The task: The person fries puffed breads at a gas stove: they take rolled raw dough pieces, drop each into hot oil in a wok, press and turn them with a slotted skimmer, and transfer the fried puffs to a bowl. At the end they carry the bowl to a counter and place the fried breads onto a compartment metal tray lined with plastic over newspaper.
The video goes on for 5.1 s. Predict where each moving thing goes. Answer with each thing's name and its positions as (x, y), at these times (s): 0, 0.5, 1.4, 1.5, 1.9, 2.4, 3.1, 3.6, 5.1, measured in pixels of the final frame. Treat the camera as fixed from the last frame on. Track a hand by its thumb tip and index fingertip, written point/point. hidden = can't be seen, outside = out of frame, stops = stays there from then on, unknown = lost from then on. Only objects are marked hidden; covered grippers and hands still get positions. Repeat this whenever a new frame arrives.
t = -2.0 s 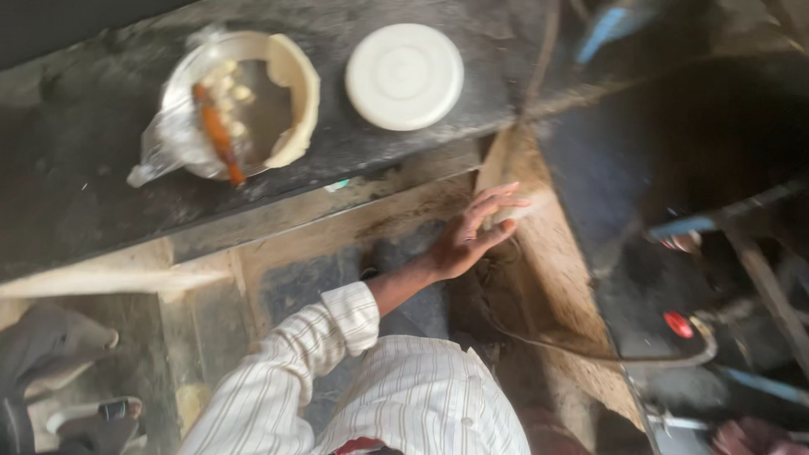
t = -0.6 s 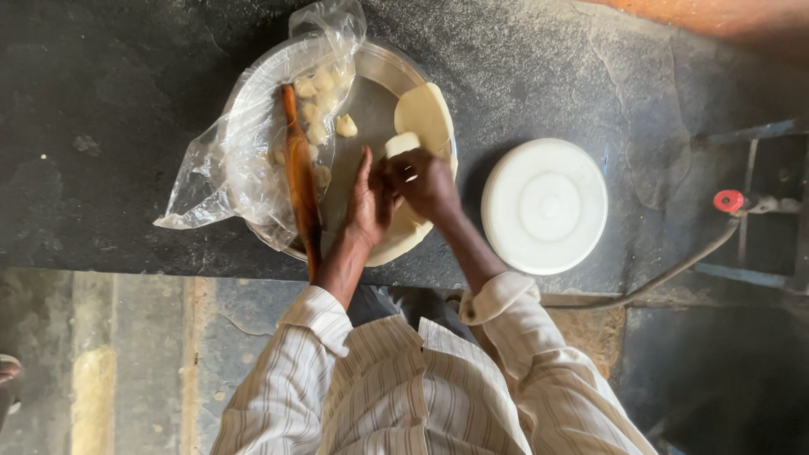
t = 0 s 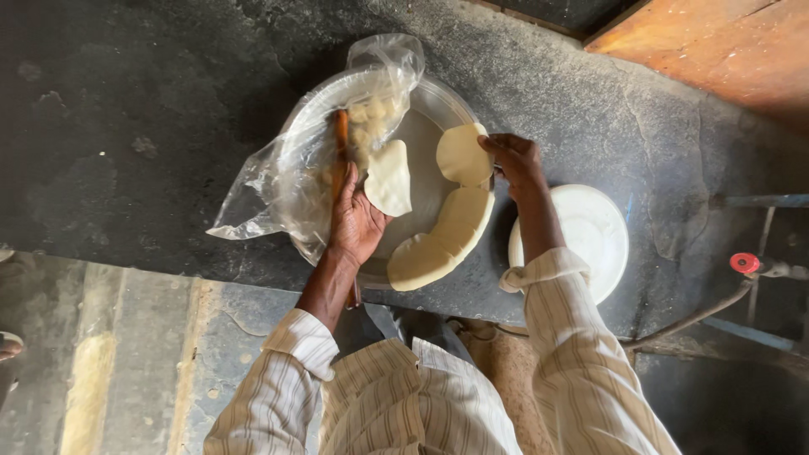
flat dough piece with uneven edge: (388, 178) (360, 161) (360, 153) (362, 154) (358, 160) (345, 161) (356, 161) (394, 173) (357, 175)
oval puri dough piece: (464, 154) (453, 153) (343, 209) (343, 211) (336, 218) (325, 222) (336, 219) (372, 233) (324, 264)
round puri dough piece: (442, 246) (442, 246) (442, 246) (442, 246) (442, 246) (430, 255) (426, 265) (428, 216) (347, 230)
left hand: (348, 166)/(387, 159) (306, 152)/(363, 147) (285, 160)/(356, 154) (286, 163)/(354, 157) (281, 163)/(356, 159) (264, 169)/(343, 162) (275, 167)/(354, 166) (315, 175)/(388, 179) (274, 197)/(347, 186)
right hand: (475, 132)/(479, 134) (461, 134)/(472, 131) (464, 278)/(474, 266) (462, 276)/(466, 265) (427, 247)/(430, 245) (438, 245)/(439, 244) (424, 270)/(430, 264) (416, 228)/(423, 214) (420, 236)/(419, 227)

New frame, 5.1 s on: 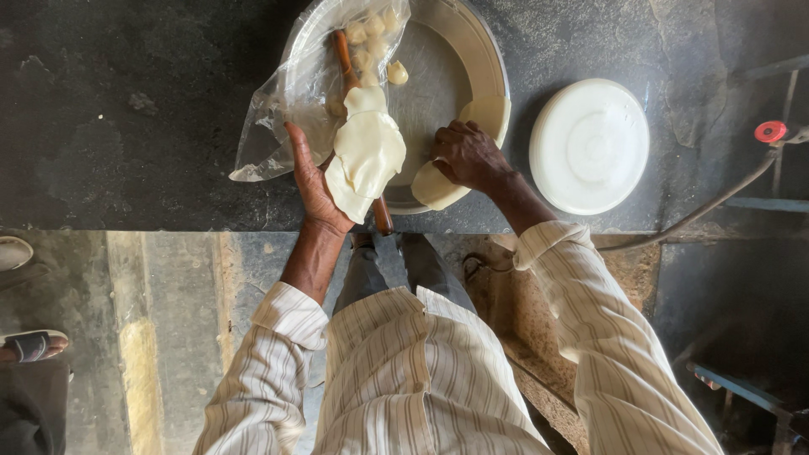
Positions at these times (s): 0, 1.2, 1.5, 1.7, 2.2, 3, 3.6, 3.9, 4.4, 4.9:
flat dough piece with uneven edge: (365, 100) (588, 223) (655, 304) (687, 348) (793, 443) (794, 422) (762, 401) (742, 395) (792, 446) outside
oval puri dough piece: (348, 197) (514, 273) (583, 339) (621, 385) outside (787, 428) (746, 406) (722, 403) outside outside
round puri dough piece: (369, 150) (528, 246) (582, 313) (613, 351) (705, 428) outside outside outside outside outside
round puri dough piece: (453, 168) outside outside outside outside stops
left hand: (285, 134)/(355, 117) (536, 196)/(554, 227) (612, 267)/(611, 306) (648, 310)/(647, 354) (751, 375)/(764, 444) (765, 339)/(798, 417) (743, 321)/(759, 393) (720, 321)/(738, 389) (783, 371)/(790, 440) (762, 383)/outside
right hand: (435, 165)/(433, 155) outside outside outside outside outside outside outside outside outside

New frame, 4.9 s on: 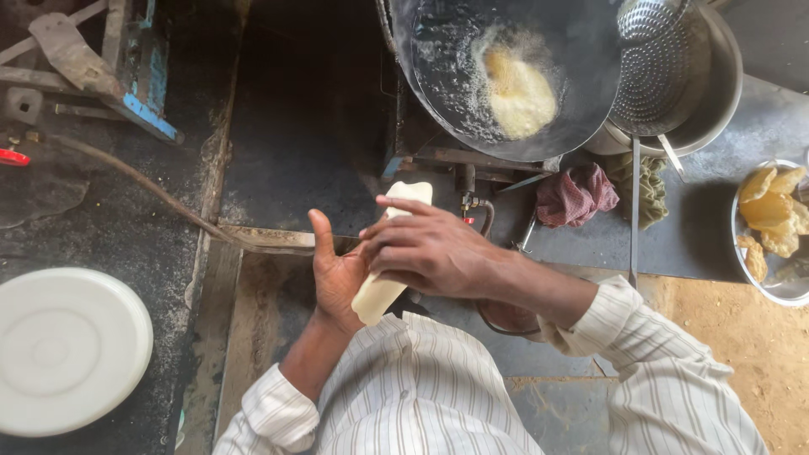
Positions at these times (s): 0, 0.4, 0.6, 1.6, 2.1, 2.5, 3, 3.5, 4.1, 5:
flat dough piece with uneven edge: (410, 195) (360, 192) (332, 193) (277, 119) (291, 42) (282, 59) (272, 68) (269, 76) (273, 87) (269, 94)
oval puri dough piece: (379, 291) (450, 219) (496, 90) (503, 106) stops
long-handled slotted metal skimmer: (655, 78) (655, 78) (655, 78) (657, 75) outside (559, 28) (524, 15) (517, 41) (512, 53) (627, 25)
left hand: (309, 215)/(394, 214) (243, 202)/(354, 168) (209, 207)/(326, 169) (97, 133)/(273, 86) (63, 25)/outside (85, 62)/(274, 11) (78, 81)/(259, 25) (71, 83)/(259, 27) (78, 95)/(257, 43) (69, 104)/(257, 47)
right hand: (381, 282)/(377, 271) (475, 197)/(464, 189) (517, 74)/(514, 59) (620, 230)/(619, 222) (704, 279)/(716, 250) (613, 290)/(624, 251) (589, 258)/(598, 223) (608, 301)/(617, 262) (597, 300)/(603, 263) (631, 255)/(642, 218)

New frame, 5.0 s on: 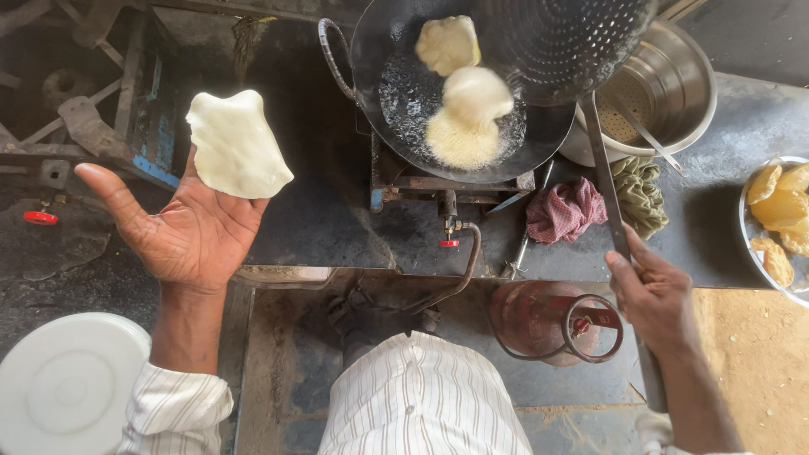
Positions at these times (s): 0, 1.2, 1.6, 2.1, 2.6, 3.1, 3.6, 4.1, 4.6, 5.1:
flat dough piece with uneven edge: (238, 144) (226, 163) (235, 174) (265, 179) (293, 198) (268, 188) (268, 182) (254, 178) (253, 183) (253, 187)
oval puri dough piece: (463, 140) (463, 140) (463, 140) (463, 140) (463, 140) (463, 140) (463, 140) (415, 124) (422, 140) (438, 171)
long-handled slotted metal skimmer: (571, 48) (491, 50) (498, 52) (500, 42) (459, 61) (588, 67) (592, 75) (547, 80) (469, 83) (537, 73)
left hand: (69, 169)/(224, 107) (65, 205)/(208, 129) (69, 224)/(221, 140) (109, 245)/(245, 145) (148, 260)/(263, 165) (123, 237)/(250, 157) (124, 216)/(253, 150) (96, 212)/(238, 148) (94, 224)/(236, 146) (93, 229)/(236, 151)
right hand: (610, 263)/(618, 226) (563, 287)/(567, 248) (577, 262)/(585, 226) (594, 268)/(589, 228) (558, 257)/(554, 219) (599, 291)/(610, 256) (602, 297)/(616, 259) (570, 328)/(578, 287) (546, 329)/(550, 292) (581, 323)/(591, 286)

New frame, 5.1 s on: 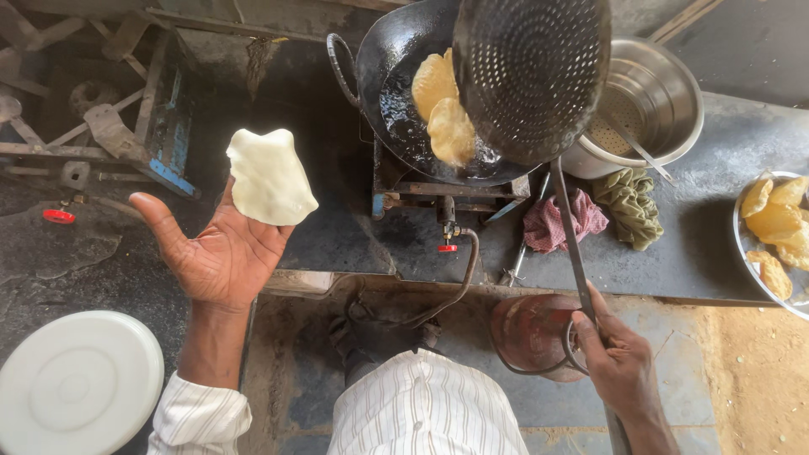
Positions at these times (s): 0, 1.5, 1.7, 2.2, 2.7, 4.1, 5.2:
flat dough piece with uneven edge: (271, 177) (280, 188) (292, 184) (284, 194) (277, 183) (237, 172) (252, 170)
long-handled slotted metal skimmer: (533, 83) (586, 55) (566, 46) (569, 73) (566, 72) (570, 51) (550, 86)
left hand: (130, 203)/(255, 146) (138, 219)/(267, 155) (154, 208)/(282, 153) (153, 216)/(272, 161) (140, 203)/(273, 153) (85, 187)/(229, 140) (115, 184)/(243, 141)
right hand: (580, 320)/(589, 285) (598, 264)/(613, 229) (571, 228)/(582, 197) (569, 268)/(580, 236) (563, 273)/(575, 244) (548, 281)/(565, 256) (553, 304)/(561, 272)

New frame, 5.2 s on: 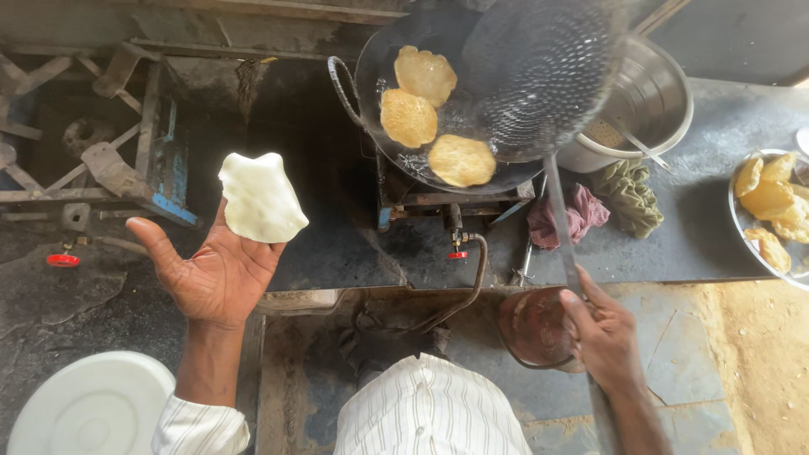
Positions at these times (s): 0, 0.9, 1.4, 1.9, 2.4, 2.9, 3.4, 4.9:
flat dough piece with uneven edge: (260, 197) (265, 192) (276, 187) (274, 197) (287, 205) (274, 207) (293, 206) hidden
oval puri dough piece: (461, 161) (434, 143) (469, 111) (549, 46) outside (504, 107) hidden hidden
round puri dough piece: (408, 118) (398, 96) (426, 71) outside outside (456, 41) hidden hidden
round puri dough piece: (425, 75) (401, 45) (452, 28) (464, 26) (478, 23) (492, 21) hidden hidden
long-handled slotted metal skimmer: (544, 86) (462, 99) (478, 76) (540, 34) outside (510, 73) (644, 148) outside
left hand: (128, 226)/(247, 168) (132, 224)/(250, 165) (146, 210)/(262, 156) (147, 228)/(265, 165) (169, 219)/(286, 172) (153, 228)/(265, 176) (171, 223)/(281, 175) unknown
right hand: (567, 300)/(571, 267) (544, 287)/(525, 262) (543, 275)/(528, 249) (552, 267)/(539, 235) (606, 240)/(587, 203) (544, 277)/(523, 251) (657, 225)/(625, 187) outside/(800, 267)

